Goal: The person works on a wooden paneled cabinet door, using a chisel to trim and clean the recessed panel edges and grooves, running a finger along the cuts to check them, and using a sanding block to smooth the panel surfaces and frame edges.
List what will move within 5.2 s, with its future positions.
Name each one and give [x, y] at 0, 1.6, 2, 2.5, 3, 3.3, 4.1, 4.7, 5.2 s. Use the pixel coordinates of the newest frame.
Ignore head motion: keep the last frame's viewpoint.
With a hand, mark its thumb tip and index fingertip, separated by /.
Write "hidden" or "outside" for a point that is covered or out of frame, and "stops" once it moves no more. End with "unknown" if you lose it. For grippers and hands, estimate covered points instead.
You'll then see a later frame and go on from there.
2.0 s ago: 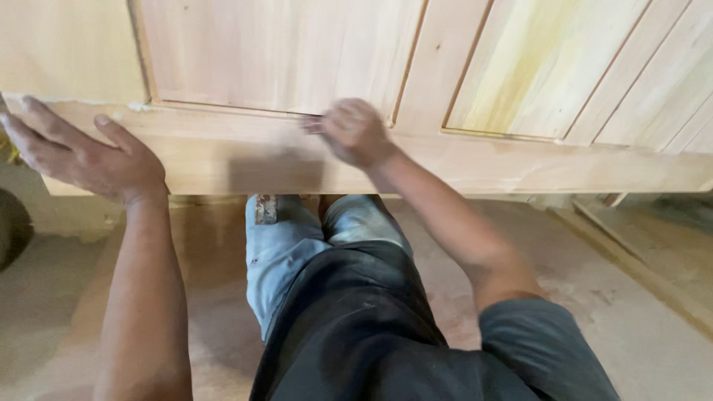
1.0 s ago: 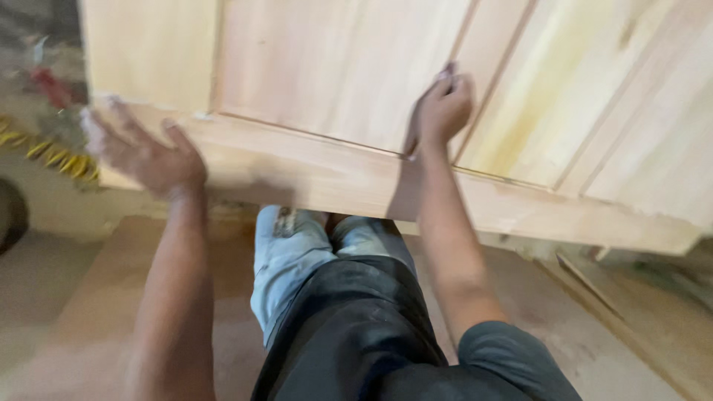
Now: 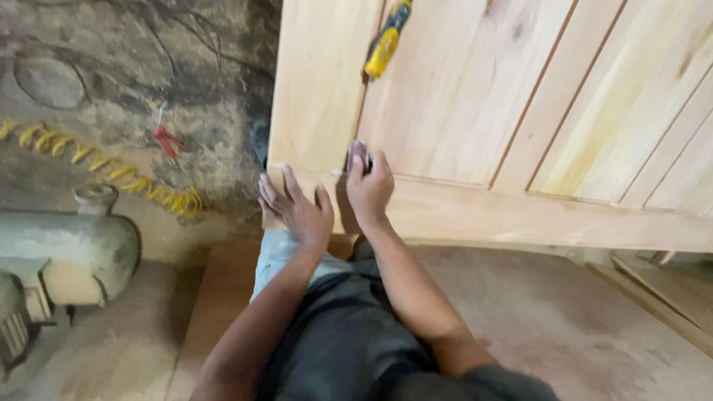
dark red sandpaper block: [358, 156] [342, 148] [344, 163] [364, 97] outside outside outside [365, 57] outside
left hand: [319, 187]/[283, 167] outside outside outside outside outside outside outside outside
right hand: [358, 156]/[365, 160] [355, 121]/[355, 126] [355, 134]/[357, 135] [373, 43]/[374, 45] outside outside outside outside outside

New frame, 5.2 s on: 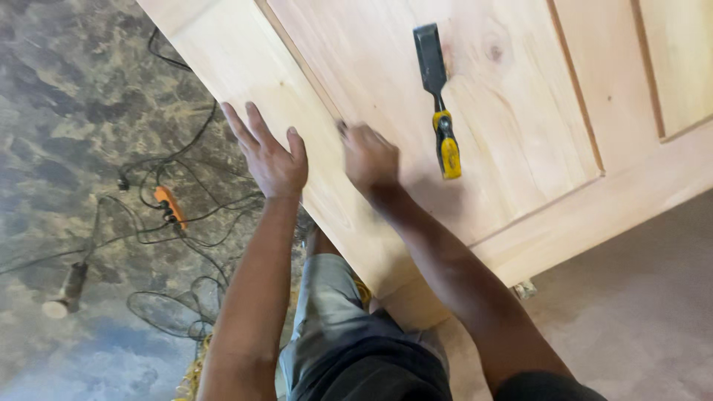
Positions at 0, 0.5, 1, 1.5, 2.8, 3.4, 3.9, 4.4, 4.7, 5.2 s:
dark red sandpaper block: [345, 130] [290, 51] [278, 29] [269, 48] outside stops
chisel with yellow and black handle: [438, 102] [438, 102] [438, 102] [437, 103] [341, 159] [344, 162] [345, 164] [341, 157] stops
left hand: [291, 131]/[248, 104] [303, 146]/[254, 115] [282, 109]/[243, 56] [261, 25]/outside [313, 175]/[310, 132] [317, 178]/[313, 139] stops
right hand: [335, 122]/[336, 121] [291, 51]/[291, 44] [280, 21]/[290, 26] [424, 110]/[454, 95] [353, 188]/[356, 165] [354, 189]/[357, 165] [351, 190]/[356, 167] [350, 185]/[354, 163] [349, 182]/[353, 160] [348, 178]/[352, 156]

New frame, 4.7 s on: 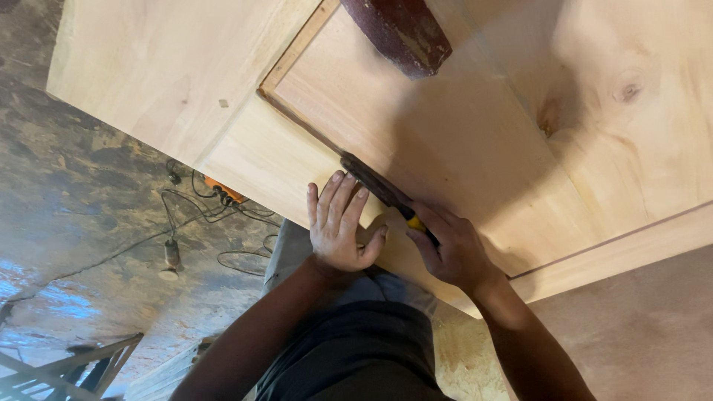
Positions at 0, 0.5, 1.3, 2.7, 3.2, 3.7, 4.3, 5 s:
chisel with yellow and black handle: [397, 202] [401, 205] [398, 204] [394, 205] [400, 211] [402, 210] [401, 211] [425, 227]
left hand: [379, 225]/[364, 188] [380, 224]/[366, 188] [383, 228]/[367, 190] [380, 226]/[361, 188] [381, 231]/[370, 195] [383, 230]/[369, 194] [382, 230]/[371, 192] [352, 169]/[333, 149]
right hand: [413, 233]/[414, 205] [413, 232]/[413, 204] [413, 233]/[414, 206] [408, 236]/[410, 207] [414, 239]/[412, 206] [414, 238]/[412, 208] [412, 239]/[412, 208] [436, 255]/[434, 227]

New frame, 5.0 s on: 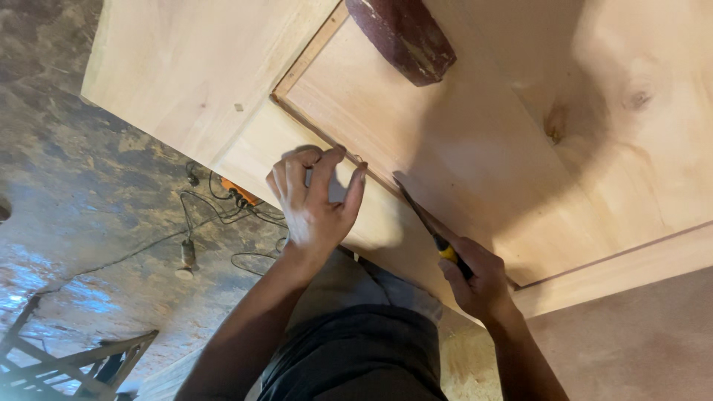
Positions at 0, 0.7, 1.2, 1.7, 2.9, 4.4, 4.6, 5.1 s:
chisel with yellow and black handle: [432, 232] [436, 234] [438, 222] [433, 225] [429, 195] stops
left hand: [360, 172]/[341, 153] [348, 152]/[340, 145] [343, 162]/[337, 157] [354, 150]/[342, 143] [354, 129]/[351, 124] [363, 135]/[352, 128] [363, 129]/[352, 125] [358, 127]/[352, 121]
right hand: [443, 260]/[441, 232] [445, 259]/[445, 234] [446, 249]/[445, 230] [442, 253]/[441, 225] [426, 221]/[425, 204] stops

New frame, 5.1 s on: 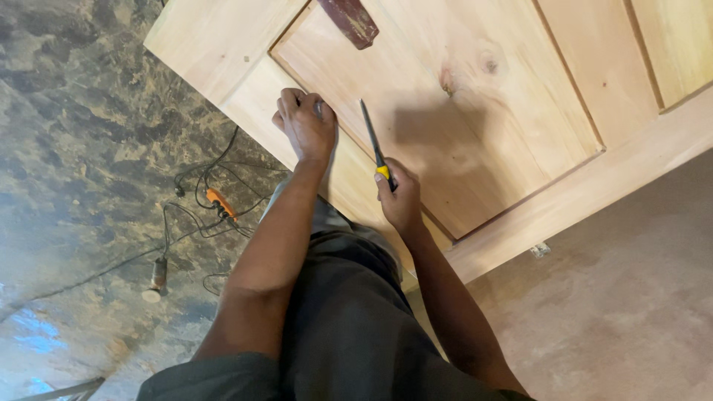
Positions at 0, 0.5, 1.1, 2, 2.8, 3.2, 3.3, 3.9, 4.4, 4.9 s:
dark red sandpaper block: [350, 16] [350, 16] [350, 16] [362, 3] [394, 175] [401, 188] [410, 200] [480, 236] [479, 233] [478, 226]
chisel with yellow and black handle: [378, 155] [360, 151] [333, 121] [411, 160] [438, 245] [426, 297] [423, 307] [460, 342] [508, 354] [588, 309]
left hand: [326, 102]/[322, 97] [269, 136]/[274, 135] [253, 105]/[244, 89] [396, 42]/outside [378, 184]/[399, 173] [380, 194]/[410, 175] [391, 203]/[418, 185] [473, 226]/[488, 201] [469, 221]/[480, 201] [466, 219]/[470, 200]
right hand: [377, 175]/[379, 162] [368, 172]/[371, 153] [348, 147]/[349, 123] [405, 178]/[411, 158] [416, 244]/[425, 241] [404, 288]/[414, 288] [402, 297]/[414, 297] [440, 337]/[448, 331] [485, 349]/[498, 340] [561, 308]/[570, 288]

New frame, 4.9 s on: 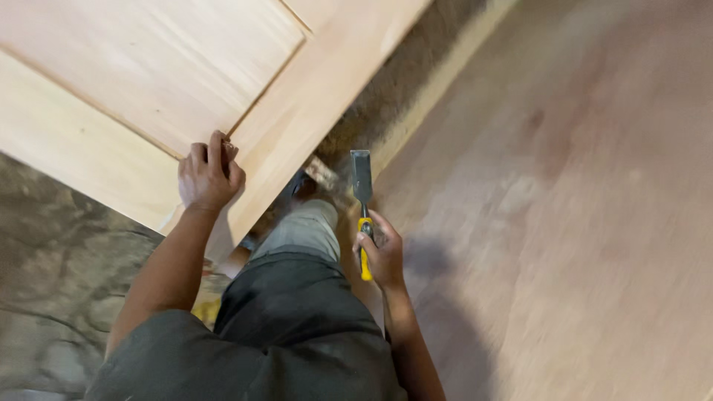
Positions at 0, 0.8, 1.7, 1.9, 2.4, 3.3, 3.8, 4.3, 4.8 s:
dark red sandpaper block: [227, 154] [273, 125] [245, 78] [231, 57] outside outside outside outside outside
chisel with yellow and black handle: [364, 212] [381, 88] [311, 29] [280, 47] [253, 42] stops
left hand: [230, 163]/[218, 133] [283, 124]/[255, 106] [246, 72]/[214, 57] [234, 57]/[194, 38] outside outside outside stops
right hand: [358, 234]/[363, 212] [385, 113]/[378, 93] [327, 55]/[307, 40] [296, 72]/[277, 56] outside outside outside outside outside

